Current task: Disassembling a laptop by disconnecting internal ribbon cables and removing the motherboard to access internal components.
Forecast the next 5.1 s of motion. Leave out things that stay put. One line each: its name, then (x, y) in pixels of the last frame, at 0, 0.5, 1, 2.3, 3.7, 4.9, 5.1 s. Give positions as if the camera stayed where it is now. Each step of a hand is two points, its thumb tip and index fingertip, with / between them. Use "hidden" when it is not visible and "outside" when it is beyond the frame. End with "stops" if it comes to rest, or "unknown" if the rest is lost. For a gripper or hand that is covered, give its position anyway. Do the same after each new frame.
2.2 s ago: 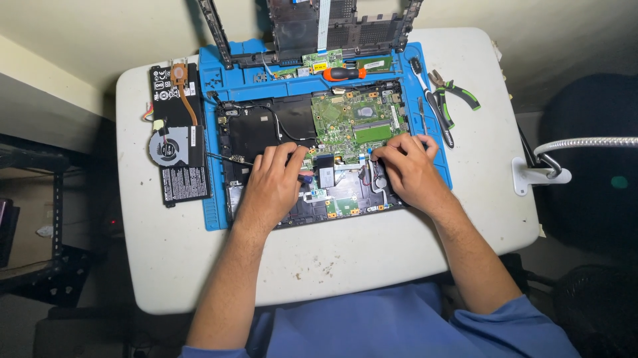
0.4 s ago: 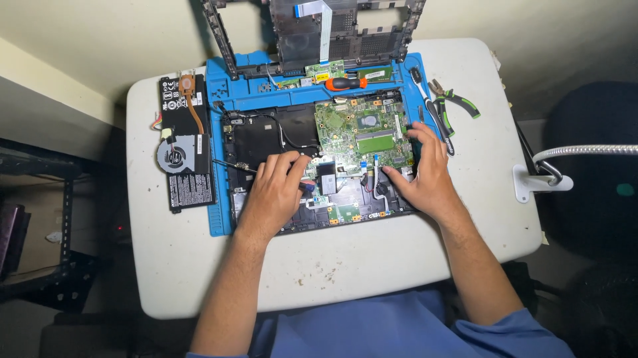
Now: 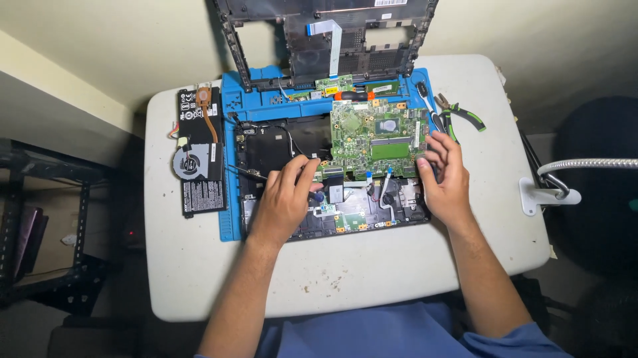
green laptop motherboard: (373, 140) (380, 136) (384, 36) (370, 56) (368, 78) stops
black precision screwdriver with blue cap: (265, 180) (250, 178) (223, 185) (230, 179) (233, 192) (308, 201) (312, 202)
left hand: (316, 179)/(319, 161) (311, 181)/(311, 157) (292, 186)/(281, 169) (292, 183)/(286, 172) (268, 189)/(275, 176) (282, 176)/(296, 208) (287, 179)/(301, 210)
right hand: (423, 162)/(436, 134) (437, 142)/(434, 126) (440, 51)/(437, 31) (414, 62)/(420, 44) (343, 210)/(346, 211) (382, 155)/(381, 149) (380, 155)/(381, 149)

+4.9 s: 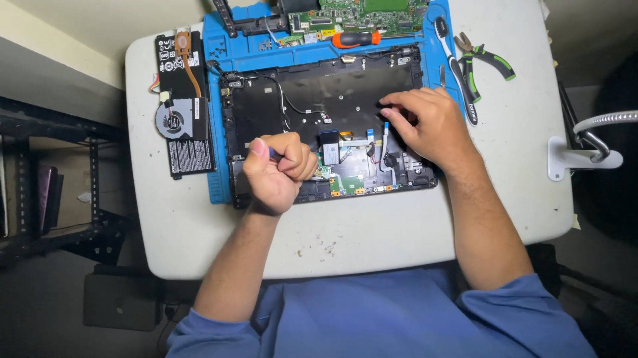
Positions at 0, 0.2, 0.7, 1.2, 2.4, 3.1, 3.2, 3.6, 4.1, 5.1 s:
black precision screwdriver with blue cap: (290, 163) (295, 165) (299, 164) (314, 167) (339, 148) (341, 165) (340, 167) (332, 166) (338, 155) (262, 155)
left hand: (256, 135)/(278, 171) (263, 138)/(284, 173) (269, 134)/(287, 171) (300, 152)/(303, 184) (348, 153)/(326, 154) (340, 171)/(358, 153) (336, 172)/(350, 155) (346, 174)/(336, 146) (334, 174)/(336, 155) (227, 148)/(191, 147)
right hand: (383, 109)/(383, 102) (381, 110)/(382, 102) (382, 111)/(382, 103) (380, 114)/(380, 106) (345, 161)/(339, 148) (344, 165)/(340, 157) (339, 173)/(334, 151) (336, 173)/(344, 148) (354, 146)/(352, 137) (337, 155)/(342, 154)

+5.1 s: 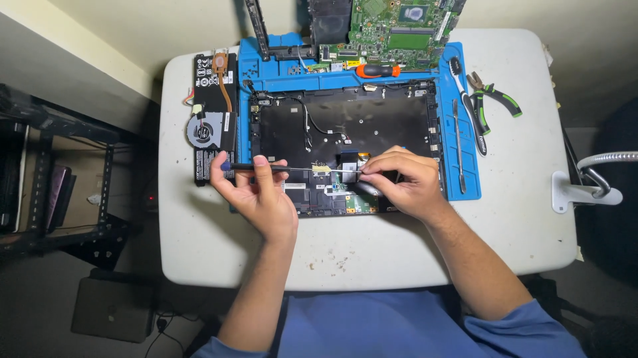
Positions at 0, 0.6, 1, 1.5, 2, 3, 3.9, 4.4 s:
black precision screwdriver with blue cap: (287, 168) (302, 170) (309, 171) (302, 168) (353, 177) (391, 187) (393, 170) (400, 174)
left hand: (257, 159)/(223, 157) (287, 162)/(251, 154) (301, 163)/(266, 153) (288, 162)/(249, 148) (357, 177)/(352, 148) (388, 184)/(411, 176) (413, 182)/(415, 166) (397, 177)/(425, 165)
right hand: (360, 173)/(365, 172) (351, 178)/(350, 179) (349, 174)/(347, 176) (353, 174)/(355, 161) (368, 197)/(365, 198) (385, 188)/(390, 191) (382, 186)/(390, 154) (386, 191)/(393, 151)

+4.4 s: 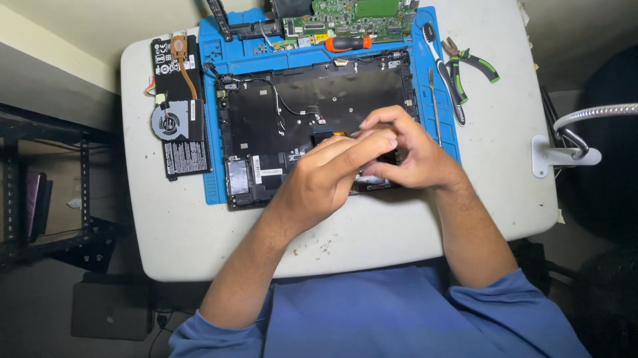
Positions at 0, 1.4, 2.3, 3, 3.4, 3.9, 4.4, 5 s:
black precision screwdriver with blue cap: (373, 149) (334, 156) (274, 128) (275, 129) (292, 139) (294, 140) (284, 139) (297, 162)
left hand: (367, 152)/(394, 136) (347, 161)/(333, 136) (241, 120)/(204, 111) (243, 122)/(204, 117) (286, 136)/(241, 126) (290, 138)/(245, 125) (276, 134)/(229, 123) (303, 159)/(285, 129)
right hand: (363, 168)/(366, 126) (389, 115)/(386, 101) (342, 137)/(347, 133) (351, 129)/(351, 129) (334, 139)/(333, 141) (333, 139)/(332, 139) (330, 140)/(333, 136) (324, 185)/(324, 183)

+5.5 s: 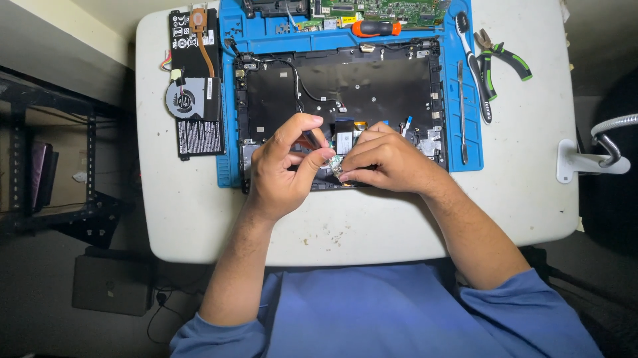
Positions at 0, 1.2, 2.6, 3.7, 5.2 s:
black precision screwdriver with blue cap: (321, 149) (359, 165) (358, 161) (356, 162) (287, 127)
left hand: (329, 149)/(318, 118) (356, 175)/(367, 168) (361, 171)/(366, 153) (354, 175)/(359, 157) (250, 121)/(223, 116)
right hand: (339, 178)/(339, 176) (362, 145)/(361, 147) (352, 175)/(359, 143) (372, 150)/(367, 126) (360, 126)/(362, 124)

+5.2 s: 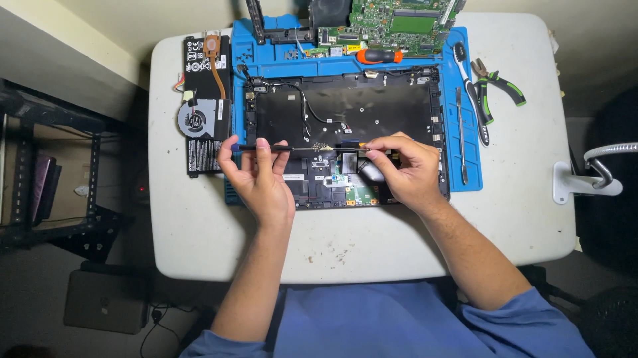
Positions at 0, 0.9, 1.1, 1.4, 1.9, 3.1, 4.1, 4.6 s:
black precision screwdriver with blue cap: (295, 148) (295, 150) (300, 152) (299, 156) (304, 157) (299, 157) (328, 164) (362, 171)
left hand: (260, 142)/(234, 137) (261, 144)/(234, 142) (264, 146)/(235, 143) (282, 148)/(247, 144) (294, 151)/(259, 144) (282, 150)/(254, 144) (324, 161)/(298, 130) (360, 167)/(356, 137)
right hand: (366, 149)/(368, 146) (369, 150)/(373, 150) (363, 156)/(367, 157) (352, 162)/(351, 165) (350, 161)/(349, 162) (352, 163)/(348, 165) (362, 186)/(374, 167) (373, 203)/(375, 176)

